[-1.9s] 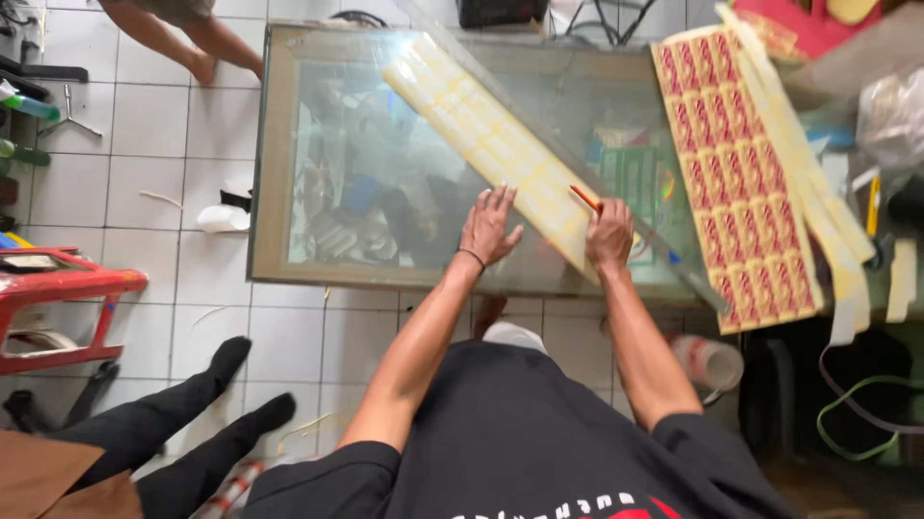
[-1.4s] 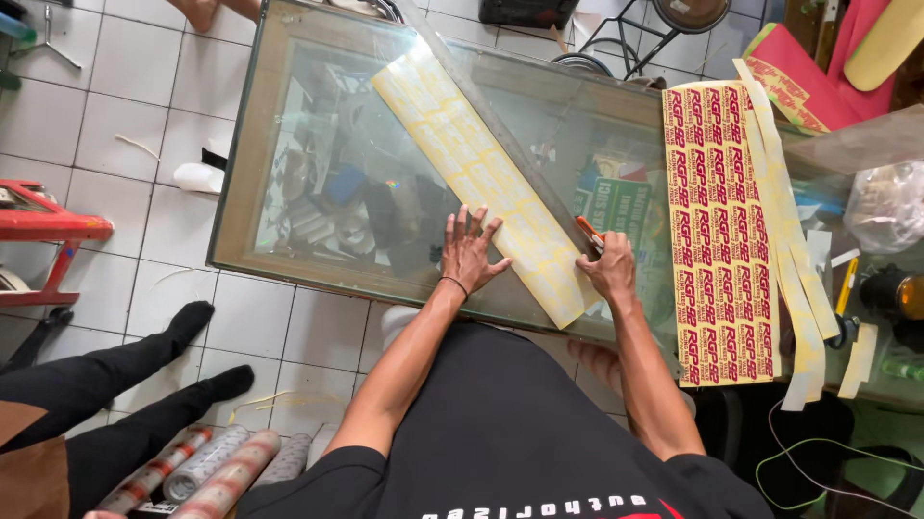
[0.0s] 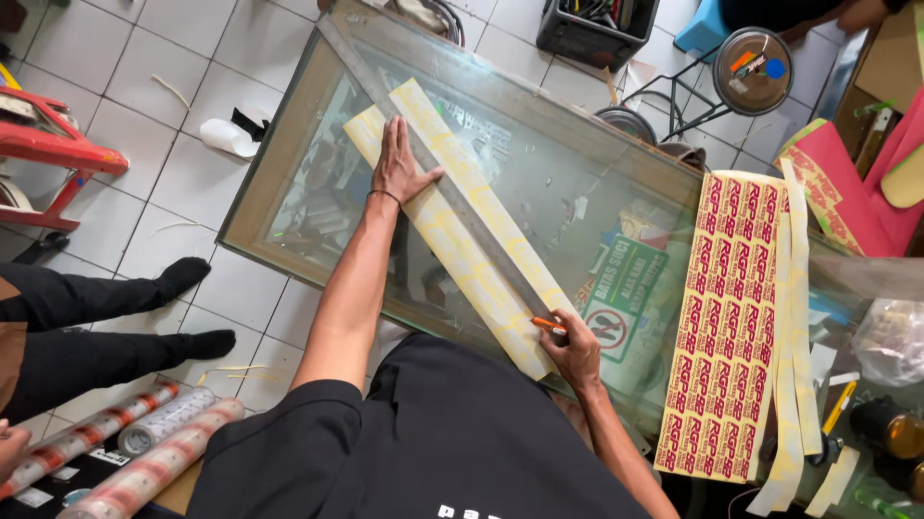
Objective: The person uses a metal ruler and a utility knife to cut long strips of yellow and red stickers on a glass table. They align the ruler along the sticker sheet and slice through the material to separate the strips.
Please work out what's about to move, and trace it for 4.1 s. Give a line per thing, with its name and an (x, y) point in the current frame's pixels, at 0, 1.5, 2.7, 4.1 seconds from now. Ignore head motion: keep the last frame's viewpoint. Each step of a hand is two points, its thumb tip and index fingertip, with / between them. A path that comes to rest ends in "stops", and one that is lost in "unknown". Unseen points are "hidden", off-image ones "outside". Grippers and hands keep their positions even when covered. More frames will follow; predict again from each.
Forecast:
left hand: (445, 174)/(403, 120) (447, 168)/(406, 116) (455, 189)/(408, 115) (456, 189)/(406, 115)

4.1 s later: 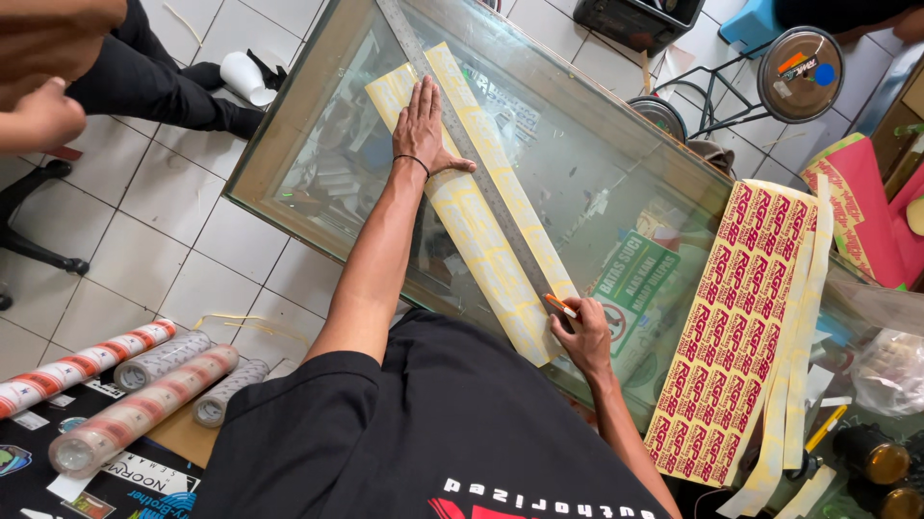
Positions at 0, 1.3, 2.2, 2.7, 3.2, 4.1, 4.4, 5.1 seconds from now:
orange utility knife: (560, 306) (440, 49) (447, 102) (493, 183) (495, 174) (492, 148) (492, 149) (513, 209)
long metal ruler: (482, 176) (471, 168) (479, 184) (483, 190) (497, 203) stops
left hand: (478, 169)/(435, 83) (472, 173)/(432, 89) (465, 172)/(433, 91) (477, 169)/(435, 86) (518, 246)/(481, 181) (514, 227)/(480, 155) stops
right hand: (556, 317)/(564, 309) (446, 70)/(446, 55) (456, 119)/(457, 120) (506, 202)/(503, 200) (506, 182)/(512, 200) (503, 156)/(510, 173) (502, 158)/(504, 170) (522, 228)/(517, 222)

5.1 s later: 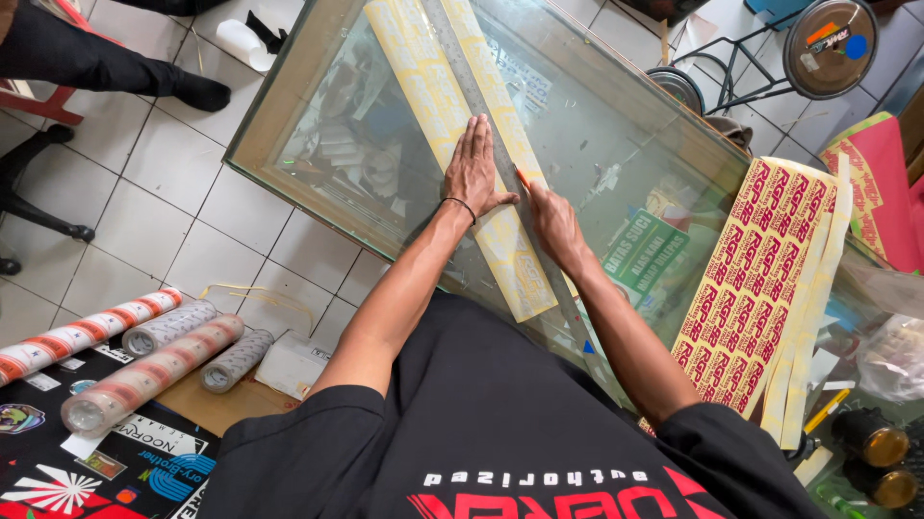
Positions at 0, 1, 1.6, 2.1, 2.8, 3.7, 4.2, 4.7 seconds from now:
orange utility knife: (523, 180) (525, 163) (525, 165) (547, 231) (576, 249) (615, 283) (606, 317) (578, 307)
long metal ruler: (508, 170) (512, 176) (513, 181) (509, 175) (508, 167) (526, 180) (532, 198) (520, 207)
yellow-backed sticker sheet: (471, 153) (471, 153) (471, 153) (471, 153) (471, 153) (474, 141) (486, 165) (482, 202)
narrow yellow sticker strip: hidden hidden hidden (514, 131) (514, 131) (537, 144) (578, 196) (581, 205)
left hand: (517, 201)/(489, 126) (529, 203)/(500, 144) (538, 230)/(502, 151) (538, 227)/(499, 149) (532, 232)/(518, 150) (537, 233)/(521, 151) (546, 254)/(534, 181) (494, 207)/(462, 149)
right hand: (532, 201)/(527, 194) (538, 174)/(541, 191) (536, 177)/(540, 191) (558, 252)/(552, 240) (574, 256)/(580, 245) (603, 291)/(615, 287) (585, 325)/(610, 309) (575, 333)/(588, 319)

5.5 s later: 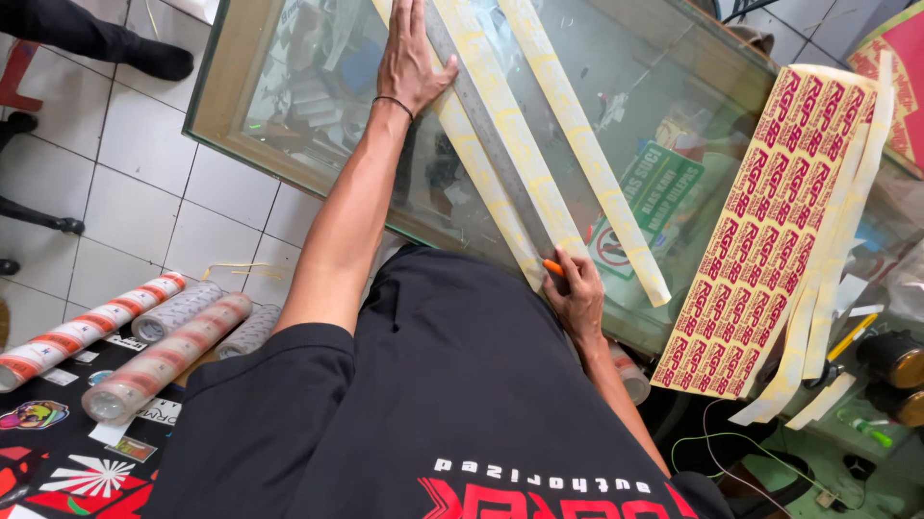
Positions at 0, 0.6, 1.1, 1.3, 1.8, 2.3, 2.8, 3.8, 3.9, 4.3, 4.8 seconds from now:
left hand: (454, 49)/outside (458, 54)/outside (468, 63)/(426, 0) (478, 100)/(429, 2) stops

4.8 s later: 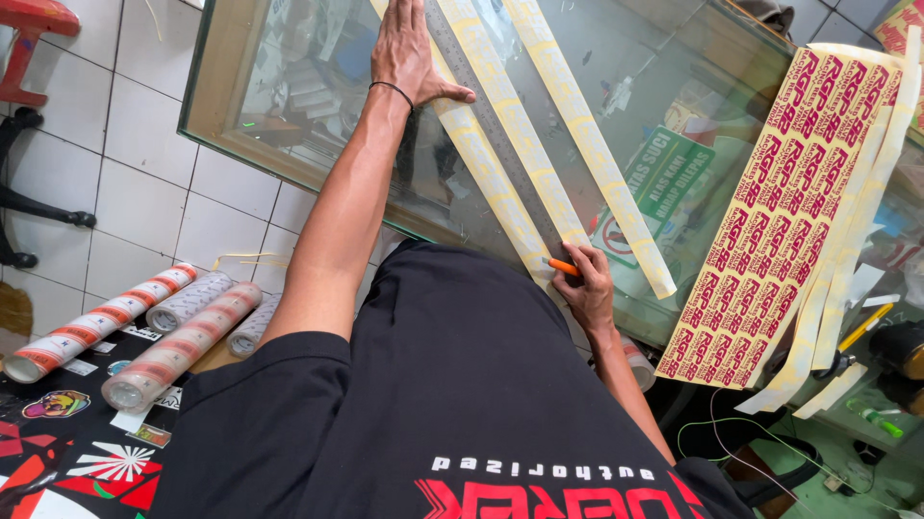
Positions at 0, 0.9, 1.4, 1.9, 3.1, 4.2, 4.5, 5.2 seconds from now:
orange utility knife: (564, 267) (491, 52) outside hidden (505, 131) stops
long metal ruler: (497, 141) (493, 137) (487, 126) (489, 126) (489, 125) (477, 98) stops
left hand: (476, 98)/outside (477, 103)/outside (473, 99)/outside (471, 97)/outside (471, 93)/outside (486, 117)/(459, 54) (506, 152)/(458, 51) (504, 159)/(458, 53)
right hand: (562, 269)/(564, 244) (495, 79)/(488, 55) outside outside (510, 150)/(510, 137) (509, 143)/(508, 130) stops

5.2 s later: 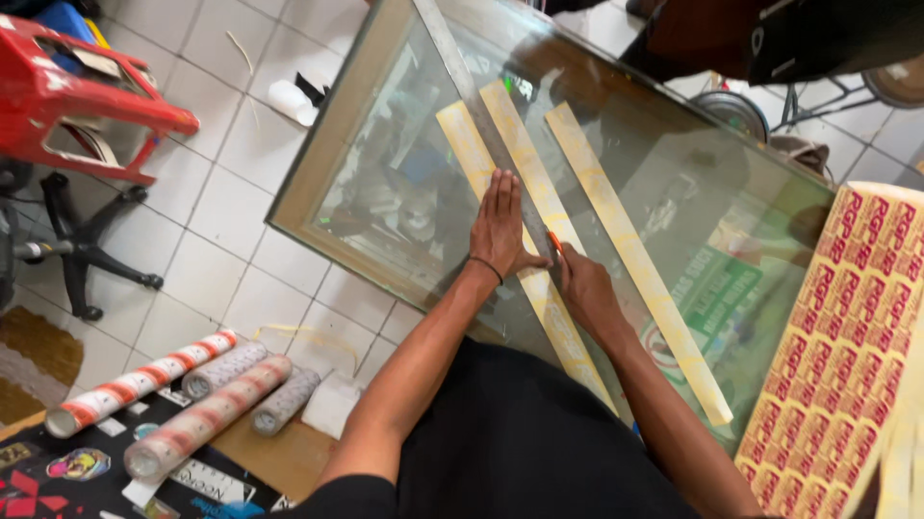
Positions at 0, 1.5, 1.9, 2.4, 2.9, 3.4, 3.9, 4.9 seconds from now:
orange utility knife: (556, 242) (547, 191) (548, 191) (547, 193) (558, 224) (604, 317) stops
long metal ruler: (531, 219) (545, 225) (552, 232) (550, 234) (547, 233) (555, 239) (564, 263) (568, 265)
left hand: (553, 269)/(517, 178) (541, 227)/(533, 190) (575, 291)/(543, 202) (577, 294)/(542, 203) (567, 287)/(540, 208) (577, 292)/(543, 207) (599, 335)/(565, 252) (600, 337)/(566, 251)
right hand: (557, 259)/(553, 246) (556, 204)/(558, 206) (555, 203)/(556, 205) (556, 203)/(555, 205) (564, 239)/(563, 241) (608, 337)/(606, 324) (618, 329)/(613, 326) (615, 332)/(612, 331)

